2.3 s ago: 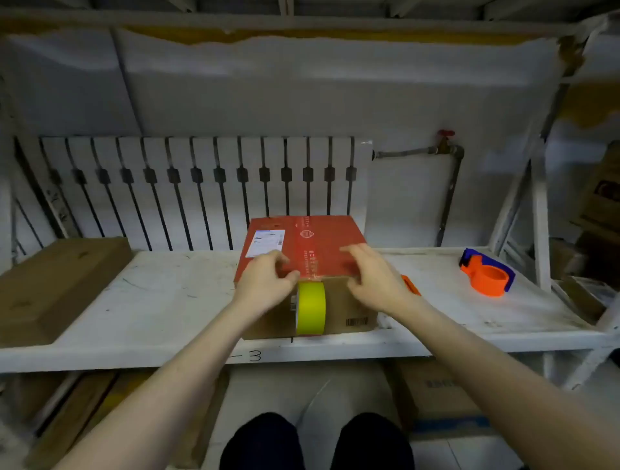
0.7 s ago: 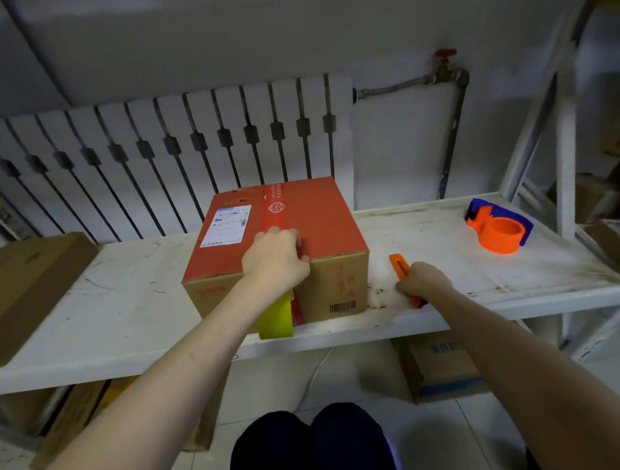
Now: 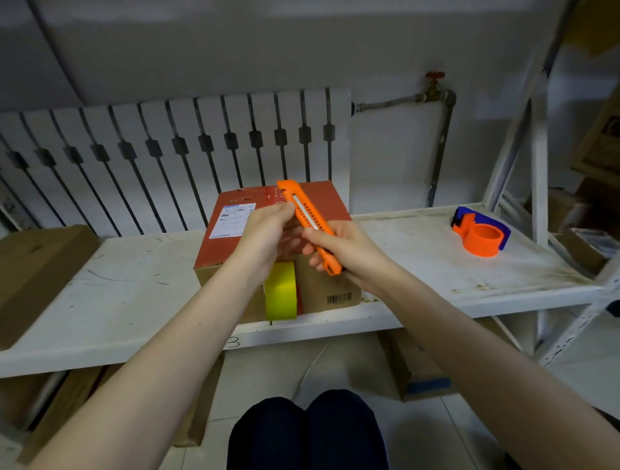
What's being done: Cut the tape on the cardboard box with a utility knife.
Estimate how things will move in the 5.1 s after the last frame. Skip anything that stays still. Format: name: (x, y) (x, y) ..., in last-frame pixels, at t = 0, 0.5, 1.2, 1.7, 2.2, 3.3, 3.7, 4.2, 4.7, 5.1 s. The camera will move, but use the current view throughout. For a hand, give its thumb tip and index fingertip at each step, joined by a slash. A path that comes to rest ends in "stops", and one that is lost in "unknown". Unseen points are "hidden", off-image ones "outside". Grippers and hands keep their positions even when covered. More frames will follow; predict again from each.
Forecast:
yellow tape roll: (281, 291) (281, 291) (281, 291) (281, 291) (278, 291) (290, 321) stops
orange utility knife: (310, 225) (286, 238) (289, 238) (296, 241) (313, 226) (288, 230) (291, 218) (305, 255) (316, 271) (310, 275)
left hand: (294, 201)/(306, 212) (274, 213)/(284, 221) (280, 217)/(287, 225) (289, 220)/(296, 227) (274, 250)/(265, 269) (288, 292)/(292, 299) (285, 292)/(282, 293) stops
right hand: (304, 230)/(301, 237) (296, 247)/(287, 255) (296, 235)/(294, 257) (301, 231)/(298, 255) (322, 223)/(324, 236) (286, 233)/(287, 223) (293, 222)/(294, 217) (308, 258)/(316, 254) (322, 269)/(318, 265) (329, 268)/(326, 274)

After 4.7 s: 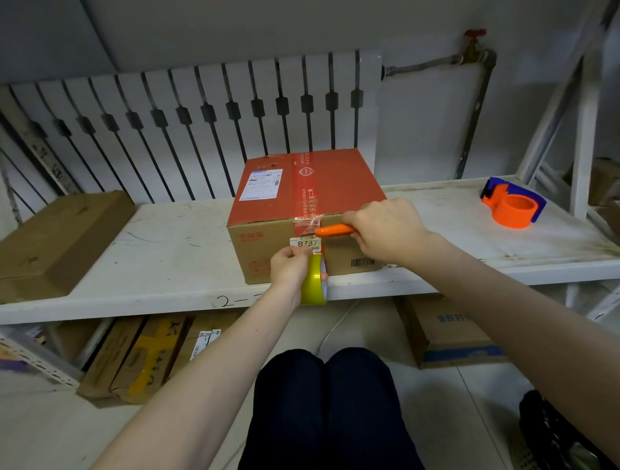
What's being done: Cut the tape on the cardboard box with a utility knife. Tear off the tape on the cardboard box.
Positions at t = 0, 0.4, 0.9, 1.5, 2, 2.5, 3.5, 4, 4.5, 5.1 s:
yellow tape roll: (314, 279) (313, 279) (309, 278) (309, 289) (304, 253) (289, 194) (259, 185) stops
orange utility knife: (344, 230) (337, 232) (340, 231) (353, 187) (346, 186) (356, 188) stops
left hand: (309, 249)/(310, 251) (311, 251)/(307, 253) (310, 250)/(306, 250) (312, 261)/(311, 262) (308, 223)/(310, 223) (293, 160)/(292, 153) (284, 237)/(293, 227) (301, 249)/(295, 234) (298, 234)/(299, 233) (299, 229)/(300, 232)
right hand: (349, 228)/(346, 225) (357, 226)/(354, 232) (362, 224)/(363, 233) (360, 194)/(362, 174) (342, 185)/(331, 181) (297, 159)/(303, 163) (331, 240)/(328, 233) (321, 246)/(321, 231) (314, 228)/(324, 230) (305, 222)/(306, 208)

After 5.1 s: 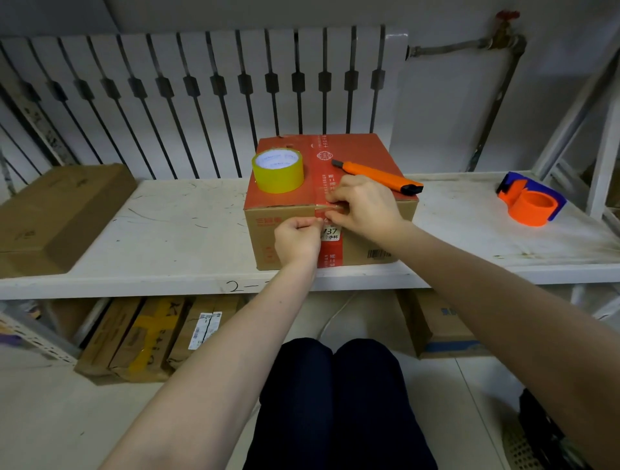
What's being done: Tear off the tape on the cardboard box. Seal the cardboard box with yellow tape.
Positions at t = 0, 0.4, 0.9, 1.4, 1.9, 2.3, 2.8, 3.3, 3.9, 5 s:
left hand: (320, 216)/(321, 220) (321, 201)/(315, 190) (327, 213)/(318, 188) (320, 224)/(319, 189) (319, 223)/(318, 190) (327, 213)/(318, 192) (320, 219)/(316, 191) (321, 220)/(317, 191) (326, 215)/(317, 191) (288, 176)/(282, 167)
right hand: (327, 210)/(328, 195) (330, 213)/(329, 199) (334, 220)/(337, 193) (330, 229)/(337, 195) (330, 224)/(337, 193) (337, 215)/(337, 193) (332, 203)/(337, 200) (335, 203)/(334, 193) (334, 225)/(342, 197) (350, 197)/(329, 189)

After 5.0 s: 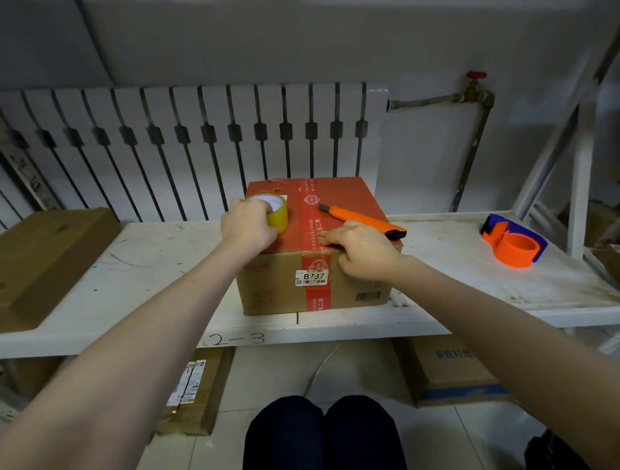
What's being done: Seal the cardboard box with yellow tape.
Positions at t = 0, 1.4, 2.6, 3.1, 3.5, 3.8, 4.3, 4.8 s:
yellow tape roll: (270, 212) (322, 227) (330, 236) (329, 232) (333, 229) (333, 230) (330, 234) (318, 230)
left hand: (275, 226)/(269, 216) (332, 258)/(316, 261) (338, 259)/(325, 265) (344, 256)/(327, 257) (348, 259)/(327, 267) (351, 256)/(330, 264) (345, 256)/(331, 259) (348, 250)/(327, 259)
right hand: (337, 248)/(316, 239) (337, 246)/(332, 237) (338, 265)/(333, 254) (350, 238)/(362, 243) (356, 231)/(362, 240) (357, 235)/(369, 240) (356, 255)/(350, 255) (353, 240)/(352, 222)

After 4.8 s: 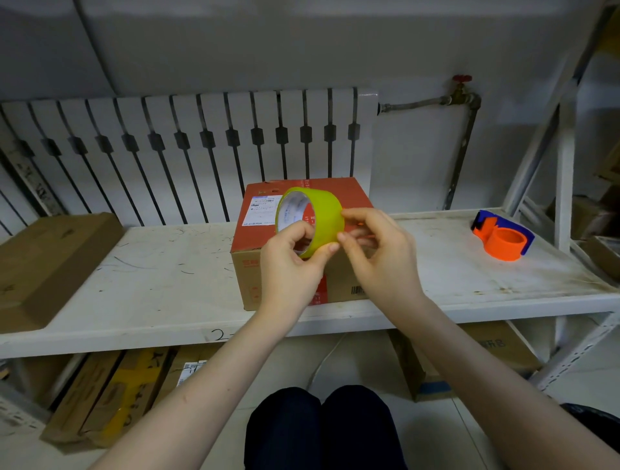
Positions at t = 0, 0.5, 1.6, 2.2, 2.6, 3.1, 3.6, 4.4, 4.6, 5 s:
yellow tape roll: (310, 221) (312, 231) (319, 235) (316, 247) (332, 266) (342, 264) (334, 248) (337, 236) stops
left hand: (339, 239)/(320, 249) (335, 256)/(312, 262) (344, 257)/(325, 265) (331, 260)/(327, 259) (339, 261)/(339, 255) (354, 269)/(347, 250) (348, 258)/(341, 240) (356, 261)/(345, 244) stops
right hand: (343, 231)/(342, 215) (338, 247)/(342, 244) (355, 234)/(353, 234) (334, 252)/(334, 261) (348, 218)/(346, 233) (352, 229)/(359, 232) (356, 238)/(363, 240) (359, 221)/(362, 228) stops

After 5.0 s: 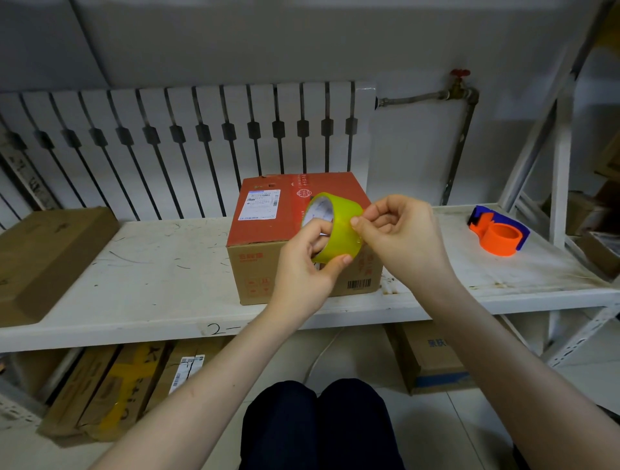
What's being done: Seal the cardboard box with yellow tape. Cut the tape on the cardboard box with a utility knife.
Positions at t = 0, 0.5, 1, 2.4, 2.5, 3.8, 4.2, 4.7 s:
yellow tape roll: (333, 227) (339, 227) (344, 243) (461, 236) (461, 236) (477, 236) stops
orange utility knife: (347, 208) (347, 208) (347, 208) (388, 197) (387, 198) (383, 216) (369, 222) (362, 221)
left hand: (353, 254)/(341, 242) (353, 258)/(344, 245) (353, 259)/(346, 241) (391, 211)/(388, 204) (390, 212)/(388, 207) (349, 188)/(358, 195) (345, 190)/(355, 200) (339, 191)/(349, 201)
right hand: (353, 215)/(361, 220) (339, 215)/(368, 215) (379, 232)/(374, 226) (463, 248)/(460, 242) (457, 246)/(457, 238) (371, 204)/(355, 234) (360, 210)/(347, 236) (349, 224)/(336, 235)

